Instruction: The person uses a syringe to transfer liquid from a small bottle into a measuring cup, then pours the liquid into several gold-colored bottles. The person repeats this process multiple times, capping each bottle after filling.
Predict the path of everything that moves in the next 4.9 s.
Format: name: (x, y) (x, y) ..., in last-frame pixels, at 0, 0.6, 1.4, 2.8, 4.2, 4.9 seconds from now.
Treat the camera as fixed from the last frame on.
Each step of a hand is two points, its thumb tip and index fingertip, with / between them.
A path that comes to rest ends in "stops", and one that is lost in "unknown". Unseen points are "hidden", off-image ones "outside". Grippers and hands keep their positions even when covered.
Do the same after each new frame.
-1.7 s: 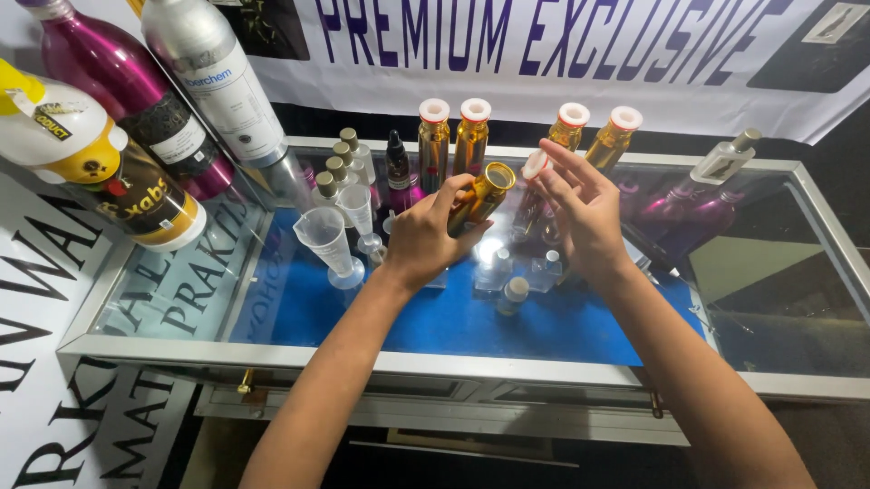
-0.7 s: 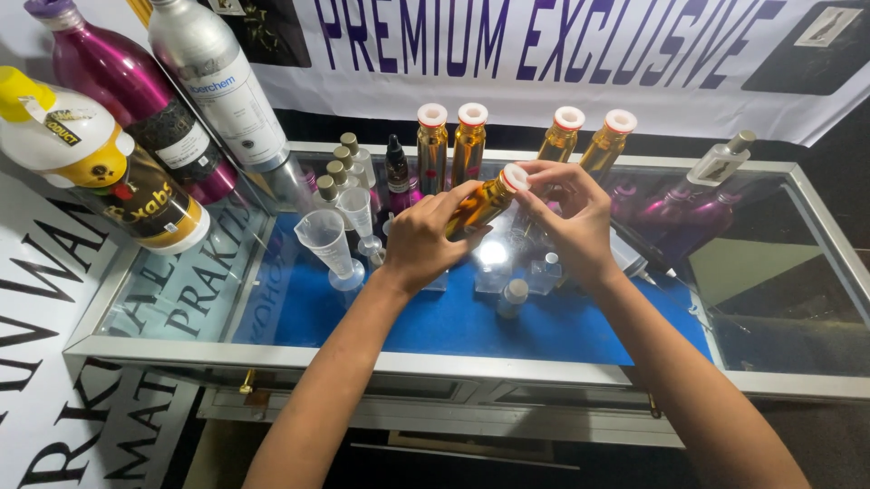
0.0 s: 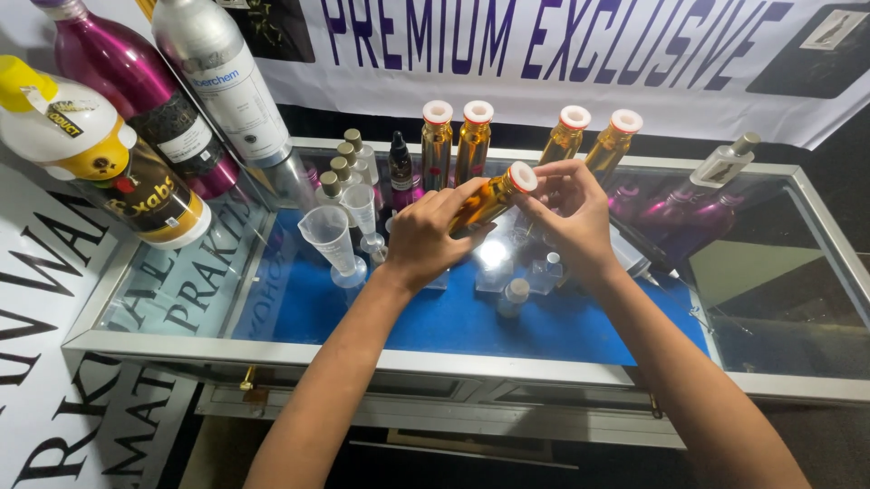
gold bottle: (487, 204) (488, 201) (484, 200) (507, 154) stops
white cap with red rim: (522, 178) (523, 175) (501, 170) (515, 115) stops
large clear measuring cup: (330, 242) (330, 242) (330, 242) (330, 242) (334, 242) (411, 225)
small clear measuring cup: (362, 212) (362, 212) (362, 212) (362, 212) (363, 214) (472, 215)
left hand: (488, 224)/(485, 180) (490, 224)/(485, 181) (492, 224)/(478, 181) (502, 232)/(474, 222) (374, 298)/(358, 278) (430, 297)/(421, 270)
right hand: (508, 198)/(530, 166) (511, 198)/(526, 156) (499, 214)/(513, 175) (492, 194)/(519, 166) (404, 263)/(372, 254) (486, 278)/(462, 259)

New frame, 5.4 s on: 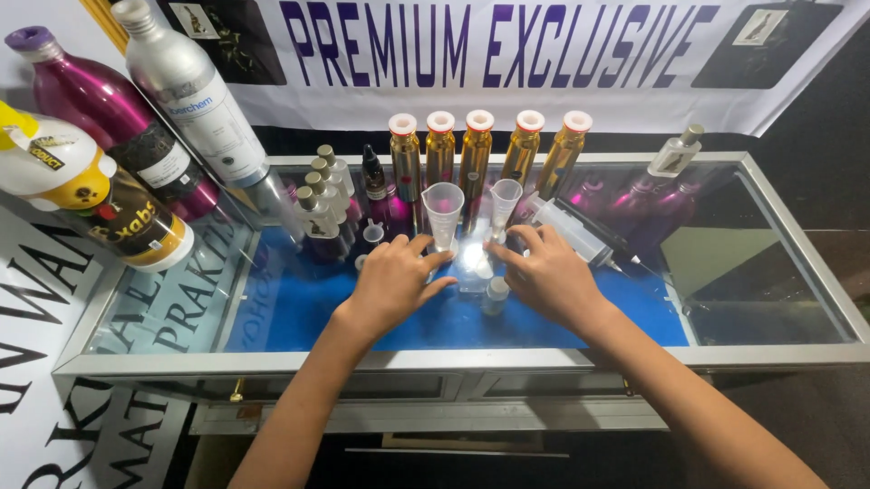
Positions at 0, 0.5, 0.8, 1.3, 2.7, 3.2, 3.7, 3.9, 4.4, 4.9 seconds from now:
large clear measuring cup: (443, 216) (443, 213) (456, 204) (461, 207) (467, 211) stops
small clear measuring cup: (503, 205) (504, 203) (499, 186) stops
left hand: (449, 279)/(447, 259) (455, 253)/(427, 214) (459, 238)/(446, 201) (450, 225)/(453, 194) stops
right hand: (515, 270)/(496, 251) (494, 221)/(525, 192) (486, 198)/(512, 171) (499, 199)/(508, 170) (501, 204)/(499, 176) stops

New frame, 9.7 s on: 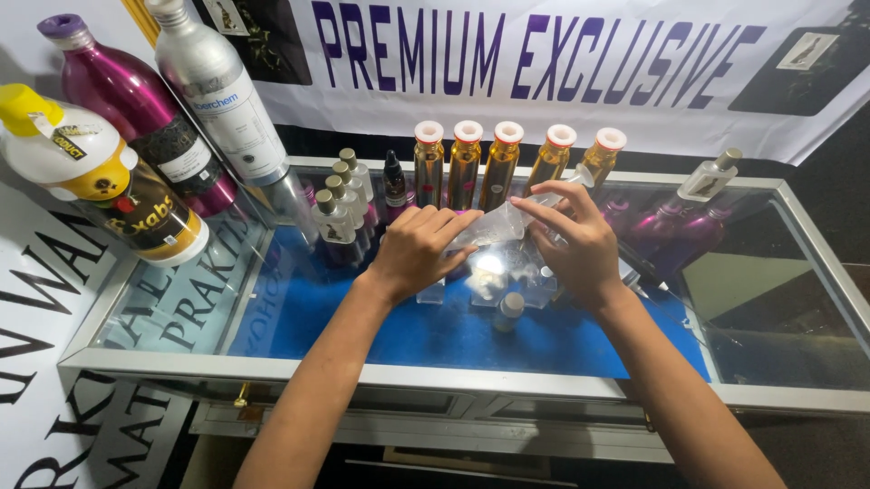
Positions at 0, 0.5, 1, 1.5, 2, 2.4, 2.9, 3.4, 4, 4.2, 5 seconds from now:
large clear measuring cup: (489, 228) (478, 222) (455, 225) (415, 259) (357, 267) (405, 258) (483, 221) (496, 207) (494, 211) (497, 210) (487, 213)
small clear measuring cup: (541, 201) (529, 209) (517, 228) (461, 248) (339, 233) stops
left hand: (472, 244)/(477, 215) (471, 246)/(468, 212) (472, 266)/(448, 222) (430, 295)/(407, 261) (370, 303)/(344, 277) (415, 296)/(388, 255) (494, 255)/(470, 224) (475, 235)/(458, 206) (469, 226)/(458, 214) (468, 225)/(458, 214) (470, 235)/(450, 240)
right hand: (539, 218)/(513, 201) (517, 226)/(525, 189) (498, 249)/(511, 209) (473, 281)/(464, 277) (409, 278)/(375, 269) (440, 257)/(423, 257) (481, 240)/(487, 204) (495, 221)/(503, 192) (493, 225)/(501, 193) (493, 223)/(500, 192) (487, 235)/(493, 198)

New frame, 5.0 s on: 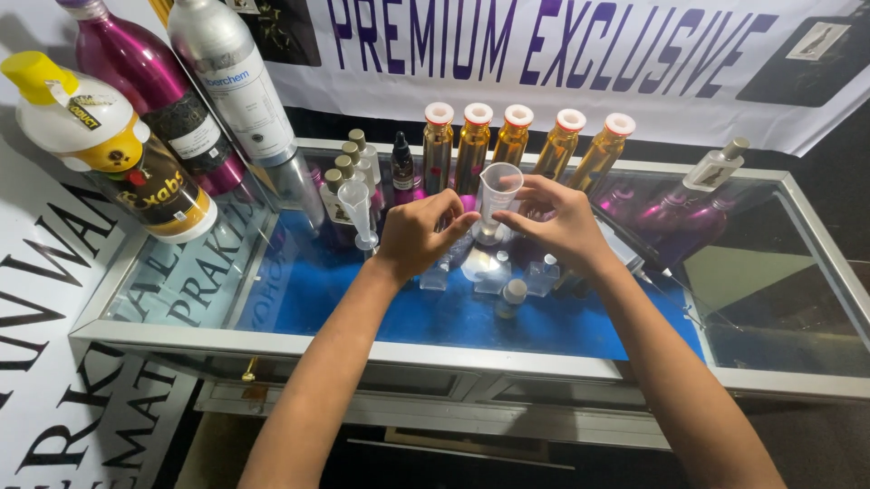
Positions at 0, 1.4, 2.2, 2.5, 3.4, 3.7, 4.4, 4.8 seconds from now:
gold bottle: (556, 153) (556, 153) (556, 153) (556, 153) (518, 212) (506, 216) (502, 211) (501, 209)
white cap with red rim: (571, 120) (571, 120) (571, 120) (571, 120) (554, 177) (540, 185) (535, 176) (534, 175)
large clear measuring cup: (496, 196) (344, 228) (336, 229) stops
left hand: (479, 218)/(458, 222) (517, 308)/(494, 296) (500, 247)/(483, 246) (502, 251)/(485, 251) (512, 253)/(497, 205) (505, 239)/(494, 204) stops
right hand: (496, 217)/(503, 181) (405, 250)/(409, 273) (512, 211)/(515, 205) (551, 165)/(576, 123) (531, 188)/(554, 182) (534, 189)/(550, 175) (532, 191)/(531, 160) (528, 190)/(526, 154)

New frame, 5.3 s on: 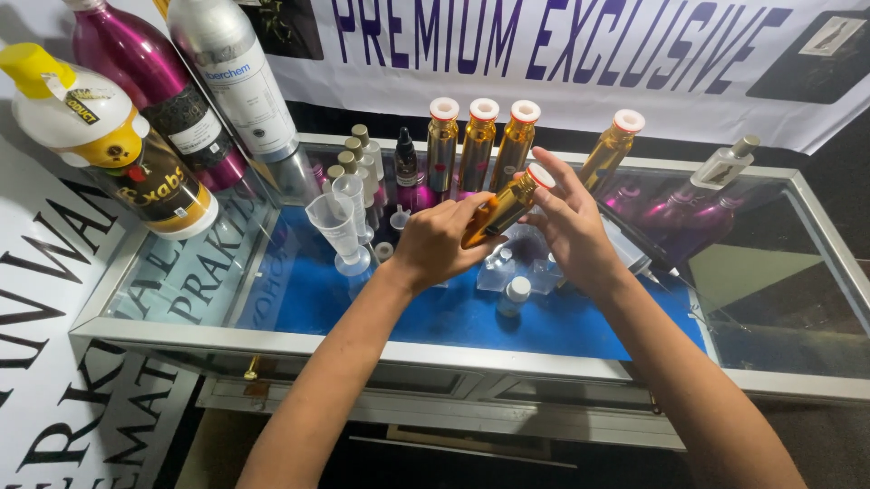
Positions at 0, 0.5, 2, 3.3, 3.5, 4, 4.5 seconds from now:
gold bottle: (504, 209) (492, 199) (493, 204) (499, 204) (502, 206) (525, 230) (538, 239)
white cap with red rim: (541, 175) (540, 177) (505, 226) stops
large plastic syringe: (625, 249) (625, 249) (570, 224) (645, 184) (673, 182) (674, 188) (664, 198)
left hand: (501, 236)/(493, 199) (495, 226)/(480, 194) (496, 230)/(482, 199) (494, 229)/(481, 194) (496, 231)/(487, 195) (503, 247)/(509, 216) (516, 255)/(521, 228)
right hand: (537, 190)/(531, 154) (525, 191)/(560, 160) (547, 219)/(545, 185) (691, 159)/(682, 147) (721, 168)/(717, 155) (738, 167)/(726, 150) (728, 176)/(710, 160)

